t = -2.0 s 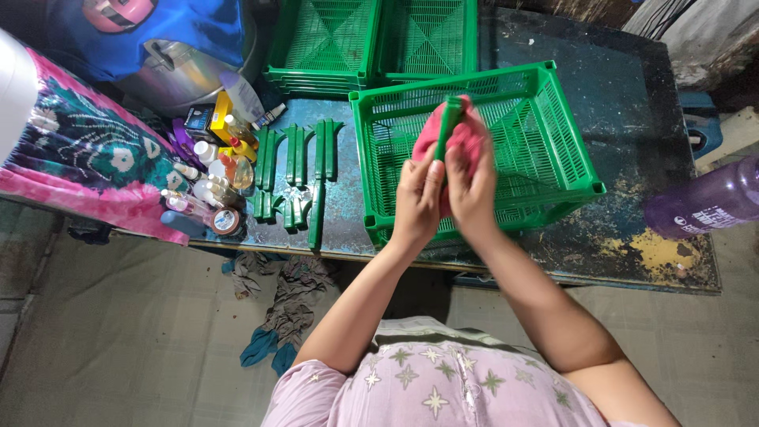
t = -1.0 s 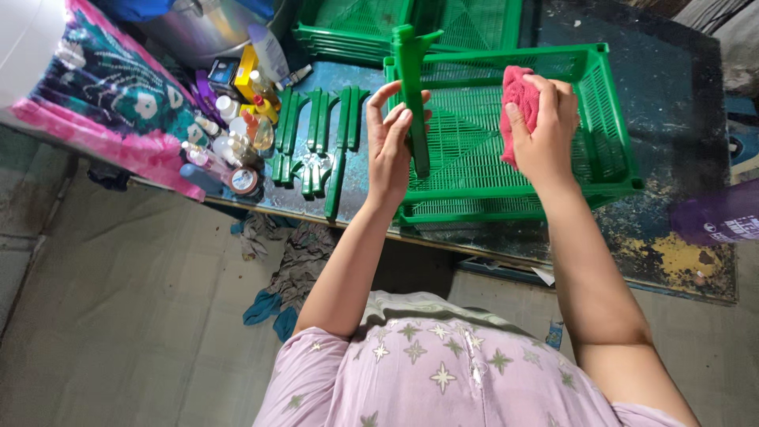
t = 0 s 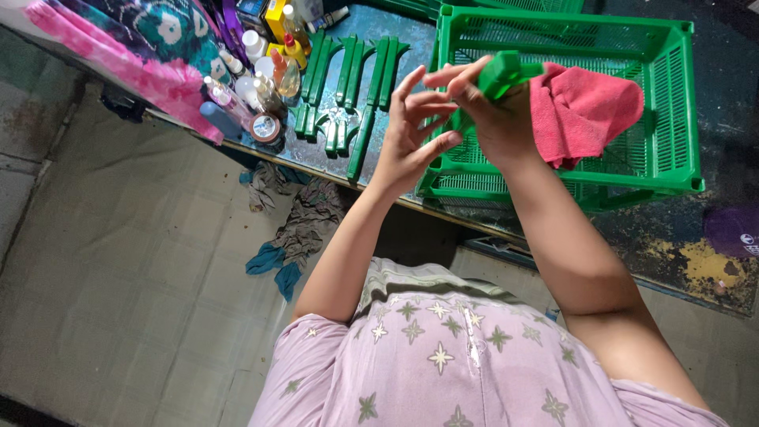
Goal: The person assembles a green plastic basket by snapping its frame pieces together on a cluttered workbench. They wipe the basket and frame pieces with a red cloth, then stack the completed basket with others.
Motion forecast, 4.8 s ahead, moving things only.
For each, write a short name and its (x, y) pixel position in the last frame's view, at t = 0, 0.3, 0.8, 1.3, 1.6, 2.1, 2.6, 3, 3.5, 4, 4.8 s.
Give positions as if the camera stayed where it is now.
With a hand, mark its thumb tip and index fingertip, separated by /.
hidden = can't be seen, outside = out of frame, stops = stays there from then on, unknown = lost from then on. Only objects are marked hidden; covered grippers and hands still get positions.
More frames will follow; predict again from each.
red cloth: (581, 113) (581, 113) (581, 113) (581, 113) (581, 113) (581, 113) (581, 113) (581, 113) (569, 85) (574, 95) (624, 124)
green plastic basket rack: (560, 109) (560, 109) (555, 100) (556, 96) (556, 95) (564, 96) (559, 90) stops
green plastic frame post: (489, 85) (470, 102) (457, 112) (469, 116) (451, 121) (460, 128) (445, 86) (431, 72) (436, 91) stops
green plastic frame post: (361, 142) (361, 142) (361, 142) (361, 142) (361, 142) (361, 142) (361, 142) (362, 118) (362, 123) (378, 111) (522, 118)
left hand: (453, 136)/(422, 72) (427, 161)/(409, 109) (449, 176)/(440, 138) (447, 169)/(440, 157) (448, 171)/(440, 156) (451, 172)/(439, 156) (437, 145)/(421, 120) (369, 152)/(364, 136) (361, 157)/(356, 137) (386, 162)/(364, 125) (496, 154)/(498, 121)
right hand: (454, 82)/(455, 86) (461, 77)/(468, 95) (438, 83)/(450, 102) (456, 91)/(466, 107) (432, 103)/(442, 117) (444, 113)/(457, 121) (435, 53)/(444, 75) (407, 83)/(425, 57) (497, 111)/(515, 75) (537, 115)/(554, 74) (649, 138)/(670, 118)

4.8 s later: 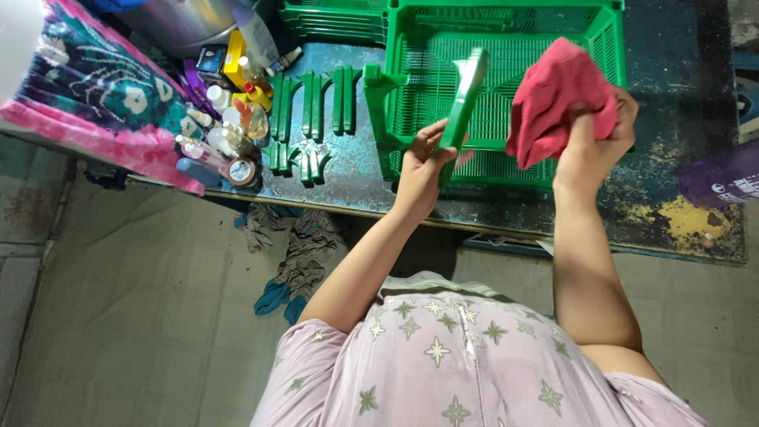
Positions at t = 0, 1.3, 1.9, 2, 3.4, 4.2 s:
red cloth: (557, 101) (519, 88) (542, 92) (551, 93) (505, 117) (507, 81)
green plastic frame post: (463, 113) (508, 116) (495, 124) (503, 120) (481, 95) (482, 87)
left hand: (452, 149)/(449, 119) (482, 167)/(506, 127) (467, 161)/(466, 129) (471, 160)/(469, 130) (467, 131)/(476, 122) (471, 133)/(470, 111)
right hand: (584, 109)/(598, 88) (523, 96)/(552, 68) (539, 88)/(557, 87) (552, 83)/(567, 84) (497, 138)/(491, 105) (503, 86)/(525, 67)

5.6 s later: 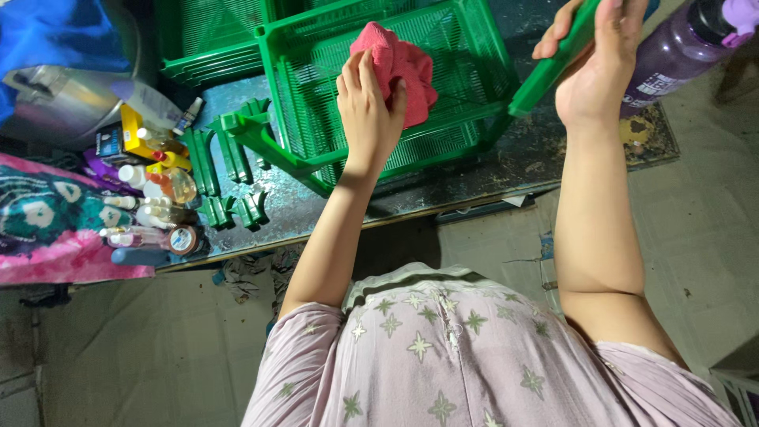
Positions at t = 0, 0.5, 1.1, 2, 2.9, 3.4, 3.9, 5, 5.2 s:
red cloth: (397, 74) (416, 75) (418, 80) (420, 79) (404, 87) stops
green plastic frame post: (557, 59) (572, 51) (580, 44) (570, 53) (528, 71) stops
green plastic frame post: (255, 145) (255, 145) (255, 145) (255, 145) (255, 145) (255, 145) (258, 130) (258, 133) (214, 133)
left hand: (399, 81)/(372, 48) (461, 148)/(445, 89) (440, 134)/(442, 114) (439, 129)/(443, 118) (398, 176)/(408, 156) (274, 213)/(259, 201) (274, 170)/(264, 157) (269, 165)/(259, 158) (236, 177)/(220, 155)
right hand: (618, 4)/outside (592, 21)/(574, 37) (581, 29)/(568, 43) (566, 46)/(562, 49) (520, 104)/(599, 56) (341, 186)/(342, 141) (340, 202)/(310, 149) (335, 203)/(306, 154) (333, 201)/(310, 152)

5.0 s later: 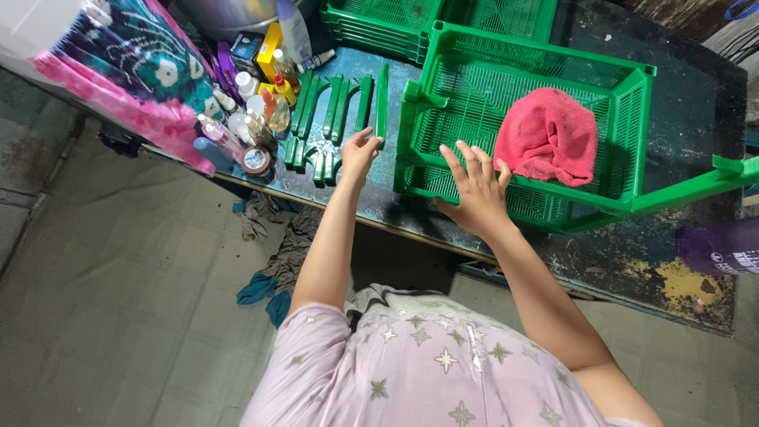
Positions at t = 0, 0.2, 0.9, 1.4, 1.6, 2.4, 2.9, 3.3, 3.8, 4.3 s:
red cloth: (547, 136) (547, 136) (536, 128) (559, 135) (540, 154) (543, 141) (535, 163) (551, 162) (538, 179) (547, 180)
green plastic frame post: (382, 104) (364, 87) (498, 93) (501, 94) (509, 105) (522, 148) (512, 140) (515, 138) (523, 130) (525, 131)
left hand: (382, 138)/(373, 126) (370, 134)/(364, 109) (459, 140)/(480, 124) (489, 144)/(491, 119) (482, 135)/(501, 116) (497, 181)/(513, 159) (494, 171)/(505, 163) (498, 173)/(510, 167) (509, 178)/(511, 158) (508, 178)/(511, 159)
right hand: (436, 203)/(444, 149) (437, 200)/(448, 149) (531, 150)/(579, 103) (608, 125)/(596, 134) (579, 172)/(577, 137) (566, 129)/(605, 94) (559, 136)/(570, 129) (572, 127)/(589, 113) (555, 134)/(564, 122) (554, 135)/(569, 126)

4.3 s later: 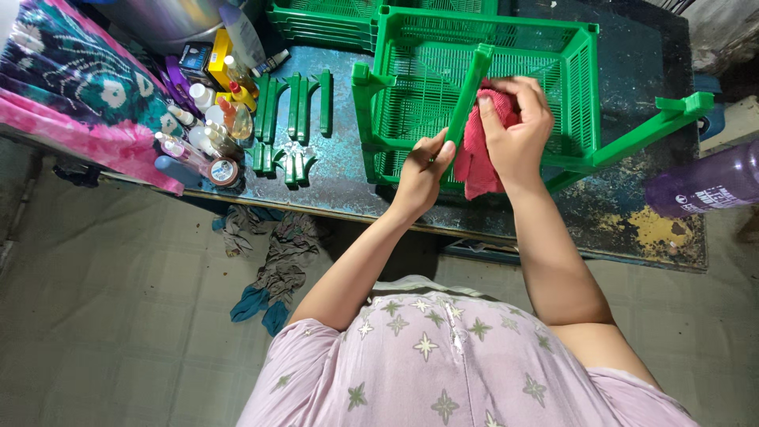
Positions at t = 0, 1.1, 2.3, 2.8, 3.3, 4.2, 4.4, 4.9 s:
red cloth: (484, 142) (476, 140) (617, 53) hidden hidden (624, 185) stops
green plastic basket rack: (484, 95) (484, 95) (484, 95) (484, 95) (484, 95) (489, 96) (495, 94) (509, 107)
green plastic frame post: (362, 104) (362, 104) (362, 104) (362, 104) (362, 104) (362, 104) (357, 70) (385, 9)
green plastic frame post: (650, 130) (650, 130) (650, 130) (650, 130) (650, 130) (650, 130) (639, 157) (547, 181)
green plastic frame post: (466, 101) (476, 89) (446, 104) (503, 100) (535, 116) (493, 129) (484, 123) (432, 104)
left hand: (452, 147)/(453, 129) (446, 136)/(451, 117) (439, 143)/(435, 122) (488, 146)/(484, 120) (520, 154)/(519, 135) (495, 167)/(488, 146) (486, 163)/(480, 140) (438, 137)/(431, 112)
right hand: (482, 97)/(494, 86) (457, 125)/(475, 108) (593, 20)/(591, 17) unknown

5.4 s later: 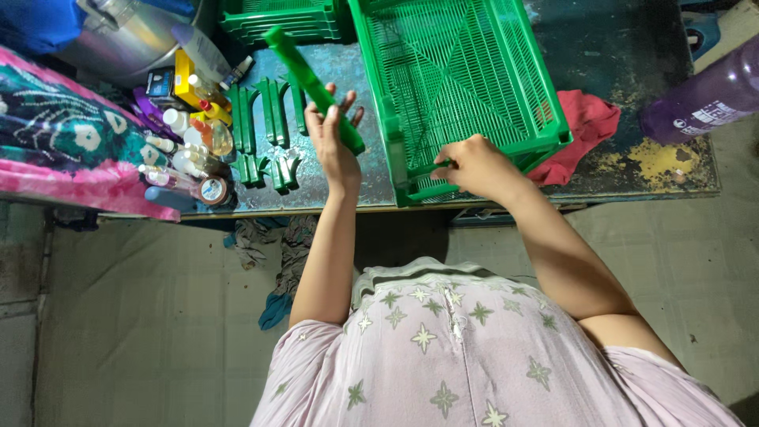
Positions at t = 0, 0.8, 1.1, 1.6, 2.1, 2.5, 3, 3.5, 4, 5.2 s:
green plastic basket rack: (453, 76) (413, 81) (413, 81) (433, 76) (435, 78) (433, 77) (428, 71) (427, 70) (430, 71) (425, 84)
green plastic frame post: (315, 91) (332, 84) (477, 70) (584, 84) (575, 85) (582, 90) (570, 87) (559, 118) (568, 113) (555, 124)
left hand: (332, 111)/(330, 98) (376, 145)/(348, 110) (470, 143)/(457, 100) (496, 159)/(482, 111) (502, 160)/(471, 150) (503, 159)/(470, 152) (499, 156)/(468, 148) (497, 154)/(468, 148) (497, 154)/(469, 147) (320, 148)/(301, 139)
right hand: (432, 177)/(437, 165) (431, 102)/(423, 81) (454, 116)/(455, 75) (568, 83)/(567, 83) (560, 72)/(558, 81) (571, 74)/(565, 89) (548, 77)/(547, 86) (537, 106)/(542, 110) (547, 101)/(549, 107) (355, 177)/(356, 133)

